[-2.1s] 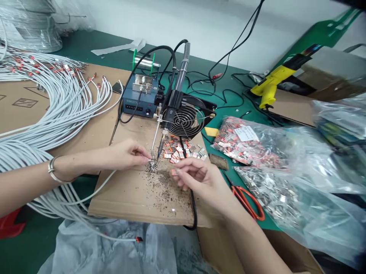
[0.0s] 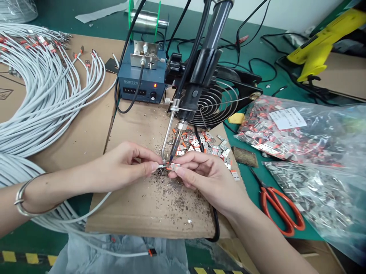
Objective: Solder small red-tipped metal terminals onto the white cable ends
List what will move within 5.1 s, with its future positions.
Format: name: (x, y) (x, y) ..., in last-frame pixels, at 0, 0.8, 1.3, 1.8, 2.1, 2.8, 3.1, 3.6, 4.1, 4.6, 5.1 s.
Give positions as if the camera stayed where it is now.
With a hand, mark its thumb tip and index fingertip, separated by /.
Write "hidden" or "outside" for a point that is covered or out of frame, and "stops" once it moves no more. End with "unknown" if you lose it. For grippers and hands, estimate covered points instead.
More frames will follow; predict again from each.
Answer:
left hand: (163, 166)/(167, 177) (162, 167)/(166, 170) (160, 166)/(163, 168) (161, 170)/(163, 177) (163, 168)/(166, 178) (161, 168)/(166, 177) (160, 168)/(165, 174) (162, 170)/(163, 176) (162, 167)/(163, 173) (161, 168)/(159, 172) (162, 170)/(161, 175)

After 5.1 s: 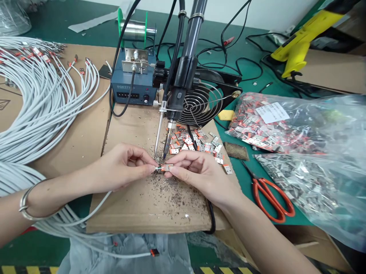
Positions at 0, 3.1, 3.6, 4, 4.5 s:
white cable: hidden hidden (169, 256) (165, 243) outside

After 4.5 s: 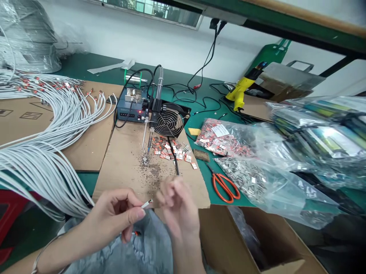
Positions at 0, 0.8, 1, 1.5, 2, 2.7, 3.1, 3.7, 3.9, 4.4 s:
white cable: (145, 205) (133, 209) (135, 215) (134, 211) (139, 206) (142, 200) (140, 201) (107, 207) (112, 184) (113, 179)
left hand: (150, 207)/(141, 216) (135, 206)/(135, 220) (136, 213)/(135, 226) (134, 209)/(134, 220) (145, 209)/(132, 217) (147, 202)/(138, 210) (147, 203)/(136, 211) (129, 189)/(123, 195) (136, 162)/(127, 167) (145, 160)/(142, 165)
right hand: (167, 185)/(167, 199) (135, 208)/(140, 211) (134, 215)/(140, 215) (156, 192)/(158, 201) (141, 203)/(144, 213) (144, 199)/(146, 204) (143, 199)/(144, 209) (188, 170)/(183, 166) (196, 165)/(193, 164) (196, 161)/(193, 161)

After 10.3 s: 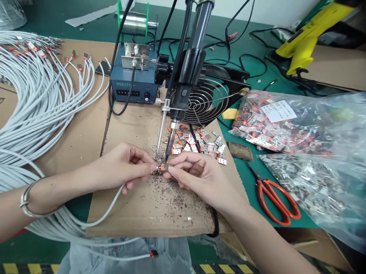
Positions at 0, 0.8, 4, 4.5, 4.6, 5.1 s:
white cable: hidden hidden hidden (171, 273) (170, 267) outside
right hand: (165, 169)/(167, 166) (168, 171)/(169, 168) outside outside outside outside

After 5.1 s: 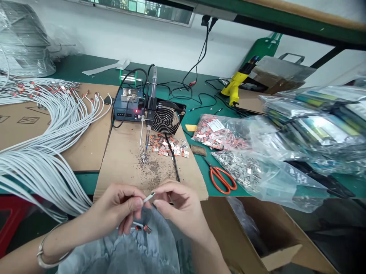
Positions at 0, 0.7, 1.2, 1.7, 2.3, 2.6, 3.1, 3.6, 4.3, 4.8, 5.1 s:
white cable: (147, 199) (150, 202) (142, 202) (139, 200) (134, 209) (138, 199) (141, 199) (139, 200) (107, 180) (111, 179) (113, 178)
red-tipped metal USB terminal: hidden hidden hidden hidden hidden hidden hidden hidden (183, 157) (167, 154) (151, 157)
left hand: (151, 199)/(146, 214) (153, 208)/(147, 220) (143, 202)/(139, 217) (139, 197)/(135, 213) (136, 205)/(130, 227) (139, 198)/(136, 219) (138, 200)/(138, 212) (141, 202)/(134, 215) (141, 159)/(136, 163) (143, 158)/(142, 163) (142, 158)/(145, 162)
right hand: (154, 198)/(153, 194) (158, 193)/(162, 207) (141, 199)/(145, 205) (154, 196)/(149, 207) (134, 209)/(137, 216) (145, 195)/(146, 200) (141, 196)/(143, 201) (163, 184)/(167, 197) (183, 155)/(184, 156) (167, 155)/(167, 158) (149, 158)/(152, 157)

